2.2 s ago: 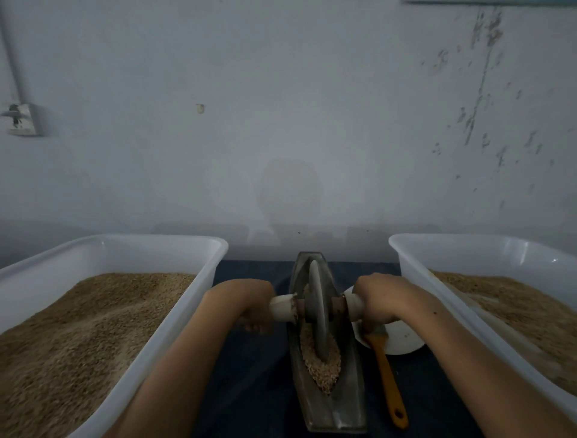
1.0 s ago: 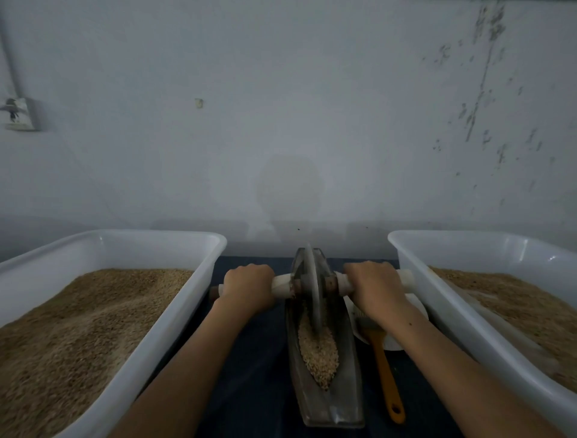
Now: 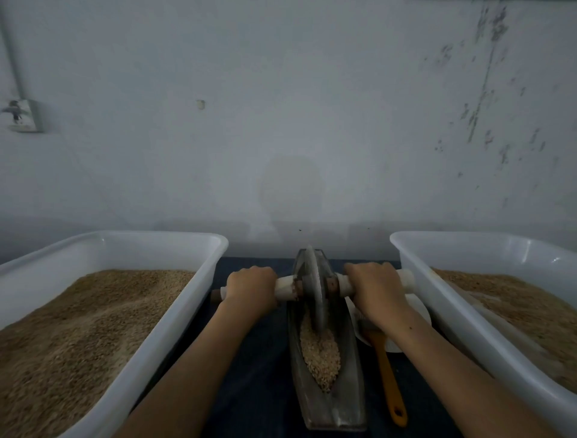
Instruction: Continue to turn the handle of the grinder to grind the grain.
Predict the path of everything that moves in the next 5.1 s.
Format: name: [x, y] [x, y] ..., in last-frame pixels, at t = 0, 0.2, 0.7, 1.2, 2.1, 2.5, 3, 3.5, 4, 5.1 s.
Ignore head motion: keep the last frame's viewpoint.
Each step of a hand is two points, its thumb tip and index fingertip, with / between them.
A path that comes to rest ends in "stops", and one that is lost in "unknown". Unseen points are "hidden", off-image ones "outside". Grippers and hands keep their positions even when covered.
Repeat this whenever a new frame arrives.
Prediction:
metal grinding wheel with axle handles: [315, 286] [315, 295] [315, 290] [318, 301] [318, 299] [316, 288] [316, 302] [319, 287] [319, 304] [316, 294]
left hand: [272, 296]/[268, 283] [271, 311]/[269, 291] [272, 298]/[270, 283] [267, 319]/[265, 302] [268, 320]/[268, 304] [273, 296]/[271, 281] [264, 322]/[264, 312] [270, 290]/[268, 276] [267, 324]/[266, 317] [272, 310]/[269, 291]
right hand: [350, 280]/[347, 280] [356, 299]/[353, 289] [353, 291]/[350, 287] [360, 315]/[360, 305] [357, 312]/[360, 300] [349, 293]/[350, 288] [361, 314]/[361, 300] [353, 294]/[351, 290] [368, 321]/[364, 308] [359, 294]/[354, 290]

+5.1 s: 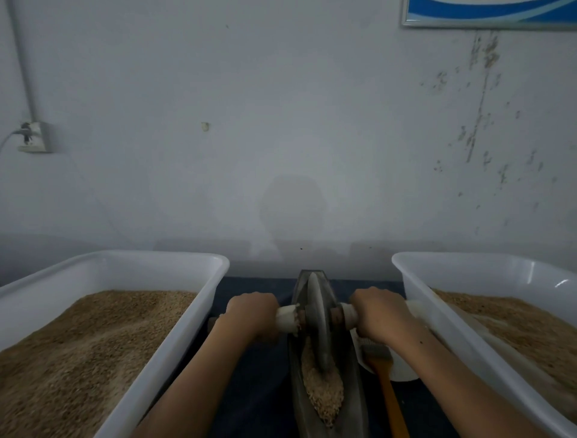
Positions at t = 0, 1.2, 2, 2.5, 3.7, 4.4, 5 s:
metal grinding wheel with axle handles: [317, 318] [316, 313] [319, 313] [319, 330] [317, 327] [320, 332] [315, 310]
left hand: [272, 335]/[269, 314] [272, 325]/[270, 306] [274, 321]/[271, 304] [266, 354]/[265, 328] [262, 350]/[265, 340] [259, 355]/[261, 350] [271, 324]/[269, 302]
right hand: [361, 318]/[356, 314] [360, 318]/[354, 309] [361, 319]/[355, 313] [364, 339]/[356, 326] [363, 338]/[360, 327] [371, 351]/[369, 336] [358, 312]/[352, 305]

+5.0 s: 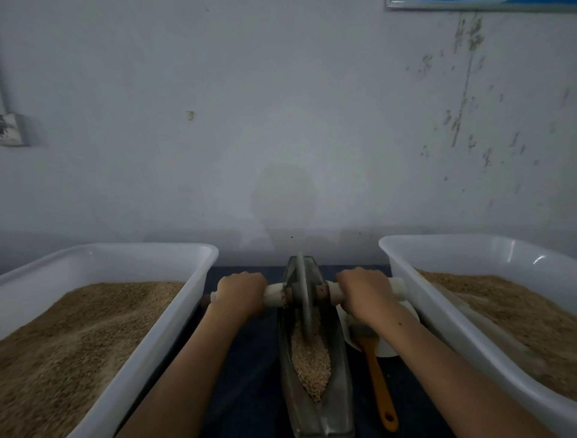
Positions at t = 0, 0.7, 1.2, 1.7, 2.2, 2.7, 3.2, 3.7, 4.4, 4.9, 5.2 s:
metal grinding wheel with axle handles: [304, 294] [305, 295] [309, 310] [308, 294] [308, 308] [306, 295] [307, 307] [305, 294] [306, 293] [308, 308] [307, 297]
left hand: [261, 309]/[259, 288] [265, 306]/[263, 291] [256, 332]/[259, 322] [269, 301]/[268, 285] [258, 331]/[258, 321] [265, 307]/[262, 289] [258, 328]/[257, 319] [264, 305]/[263, 289] [265, 297]/[263, 287] [255, 331]/[259, 325] [266, 307]/[264, 294]
right hand: [346, 294]/[340, 287] [348, 296]/[342, 290] [354, 325]/[349, 311] [345, 291]/[338, 290] [352, 321]/[350, 310] [348, 297]/[342, 290] [350, 319]/[348, 308] [347, 297]/[341, 290] [347, 293]/[342, 290] [354, 322]/[351, 313] [348, 301]/[348, 299]

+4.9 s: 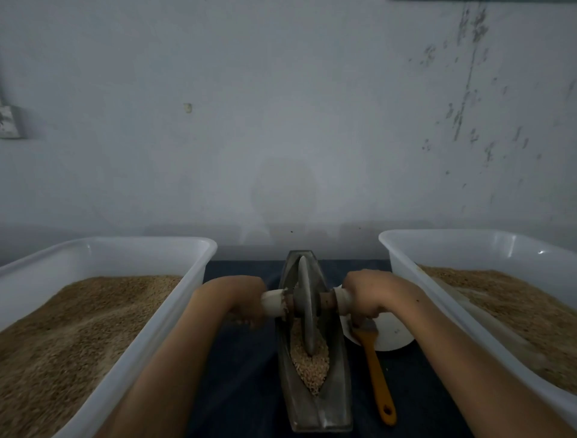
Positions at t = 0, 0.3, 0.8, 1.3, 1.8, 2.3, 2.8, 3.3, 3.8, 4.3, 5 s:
metal grinding wheel with axle handles: [307, 303] [306, 291] [305, 301] [307, 283] [305, 304] [302, 284] [308, 303] [303, 286] [307, 301] [305, 291] [306, 283]
left hand: [254, 324]/[258, 319] [265, 301]/[263, 288] [256, 325]/[258, 314] [264, 285]/[265, 277] [253, 328]/[255, 322] [262, 295]/[260, 281] [255, 323]/[254, 311] [264, 297]/[262, 284] [259, 321]/[258, 310] [263, 307]/[262, 289] [264, 290]/[263, 278]
right hand: [353, 316]/[350, 308] [347, 295]/[347, 293] [351, 313]/[350, 301] [343, 280]/[339, 282] [354, 319]/[355, 310] [343, 278]/[338, 280] [360, 318]/[357, 312] [345, 281]/[340, 280] [352, 314]/[353, 308] [348, 292]/[344, 286] [343, 275]/[341, 279]

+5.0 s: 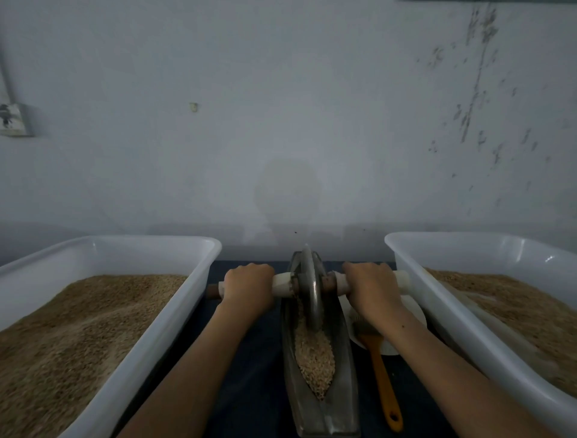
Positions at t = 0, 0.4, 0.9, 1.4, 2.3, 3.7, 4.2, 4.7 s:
metal grinding wheel with axle handles: [311, 284] [311, 306] [312, 286] [311, 303] [313, 302] [312, 288] [312, 302] [310, 288]
left hand: [269, 291]/[267, 279] [261, 328]/[259, 324] [268, 291]/[266, 280] [261, 326]/[261, 319] [262, 326]/[262, 316] [269, 295]/[266, 281] [266, 316]/[264, 296] [269, 292]/[267, 281]
right hand: [349, 277]/[346, 281] [366, 319]/[361, 310] [352, 283]/[347, 286] [359, 316]/[358, 308] [357, 321]/[355, 309] [349, 284]/[344, 284] [353, 304]/[350, 301] [349, 280]/[346, 284]

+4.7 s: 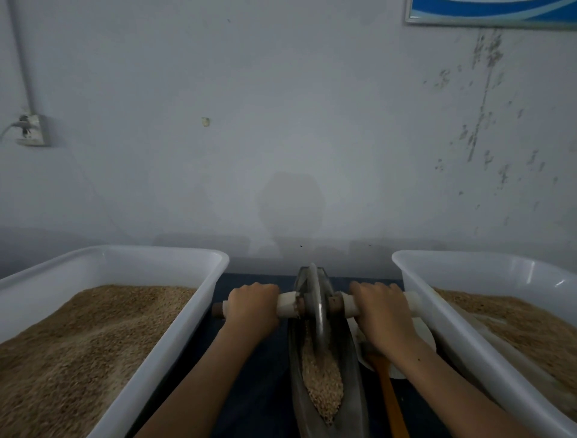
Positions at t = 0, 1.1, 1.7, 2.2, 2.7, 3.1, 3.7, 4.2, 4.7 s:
metal grinding wheel with axle handles: [317, 305] [316, 312] [319, 305] [317, 321] [314, 307] [318, 321] [319, 313] [316, 306] [320, 323]
left hand: [275, 308]/[274, 297] [272, 325]/[271, 306] [273, 306]/[273, 295] [270, 342]/[272, 319] [274, 316]/[273, 301] [269, 339]/[270, 315] [271, 320]/[271, 301] [274, 312]/[274, 300] [269, 340]/[269, 315]
right hand: [356, 298]/[354, 302] [358, 312]/[354, 312] [358, 301]/[352, 302] [362, 321]/[362, 320] [354, 299]/[352, 301] [364, 327]/[361, 322] [360, 318]/[357, 313] [357, 303]/[353, 303] [366, 335]/[361, 323]

